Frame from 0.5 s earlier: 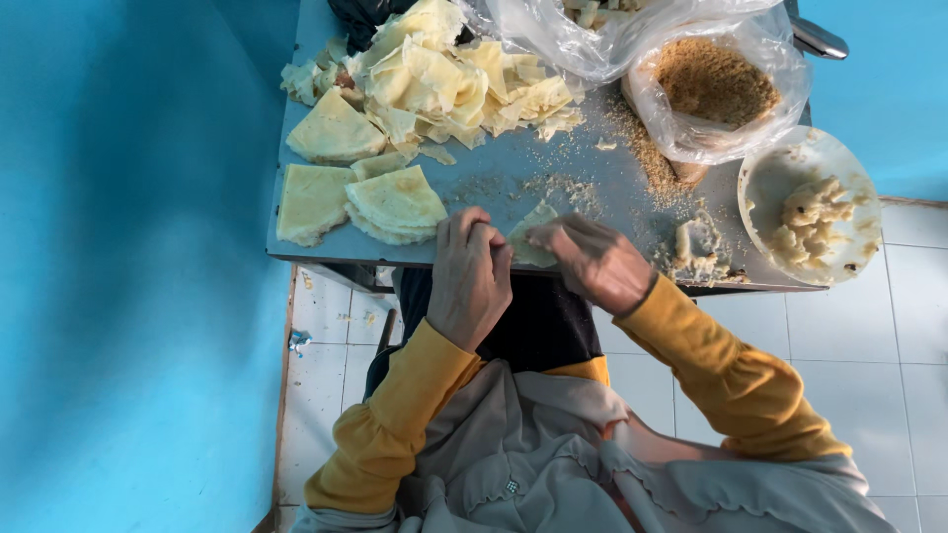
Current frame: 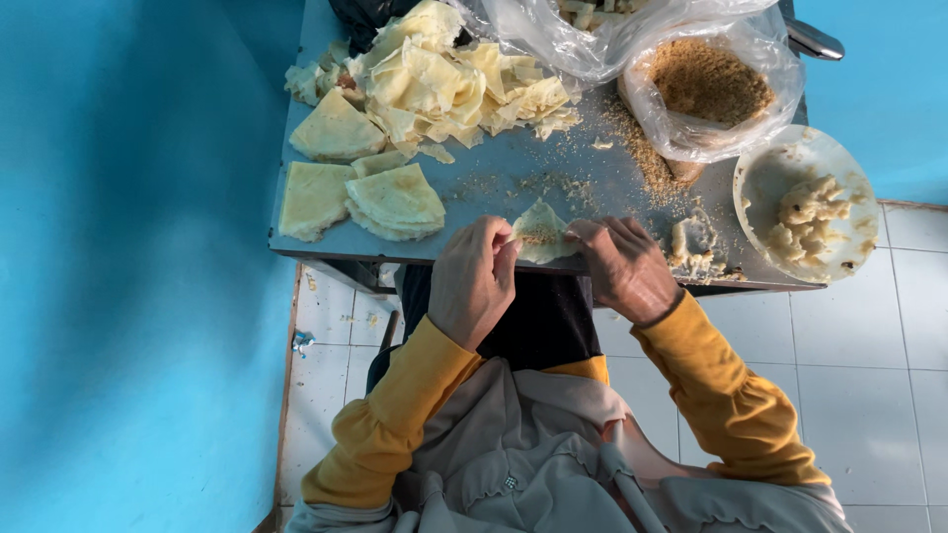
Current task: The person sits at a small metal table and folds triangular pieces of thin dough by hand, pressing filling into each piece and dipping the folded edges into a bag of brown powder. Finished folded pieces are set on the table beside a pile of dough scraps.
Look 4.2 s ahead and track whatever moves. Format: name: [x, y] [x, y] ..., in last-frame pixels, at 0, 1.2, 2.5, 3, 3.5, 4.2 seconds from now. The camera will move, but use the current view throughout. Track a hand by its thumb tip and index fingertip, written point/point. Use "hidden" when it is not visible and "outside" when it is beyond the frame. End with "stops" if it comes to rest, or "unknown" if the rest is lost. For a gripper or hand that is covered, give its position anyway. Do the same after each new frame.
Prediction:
triangular thin dough wrapper: [541, 235] [534, 234] [536, 216] [534, 219] [541, 217] [535, 206]
left hand: [517, 244]/[504, 235] [505, 235]/[496, 220] [526, 250]/[524, 239] [518, 253]/[522, 240] [514, 241]/[521, 230] [514, 241]/[518, 223]
right hand: [589, 251]/[576, 231] [580, 251]/[571, 233] [550, 234]/[564, 181] [544, 241]/[554, 205] [546, 241]/[549, 210] [550, 227]/[552, 193]

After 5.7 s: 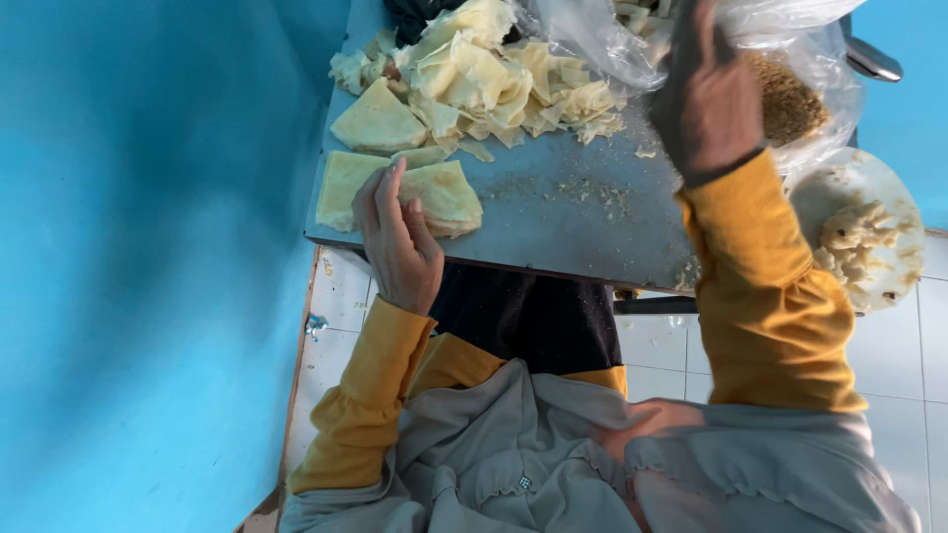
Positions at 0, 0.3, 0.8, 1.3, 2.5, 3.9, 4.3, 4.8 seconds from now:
triangular thin dough wrapper: [440, 192] [421, 181] [444, 181] [538, 227] [560, 229] stops
left hand: [415, 198]/[401, 159] [424, 199]/[392, 159] [432, 212]/[435, 183] [484, 239]/[468, 209] [539, 272]/[537, 252] [534, 271]/[536, 249] [537, 264]/[538, 244] [537, 252]/[537, 231]
right hand: [667, 78]/[664, 7] [461, 208]/[450, 149] [473, 187]/[458, 136] [592, 234]/[563, 203] [792, 285]/[740, 255] [610, 222]/[599, 202] [706, 182]/[680, 163] [724, 99]/[726, 85]

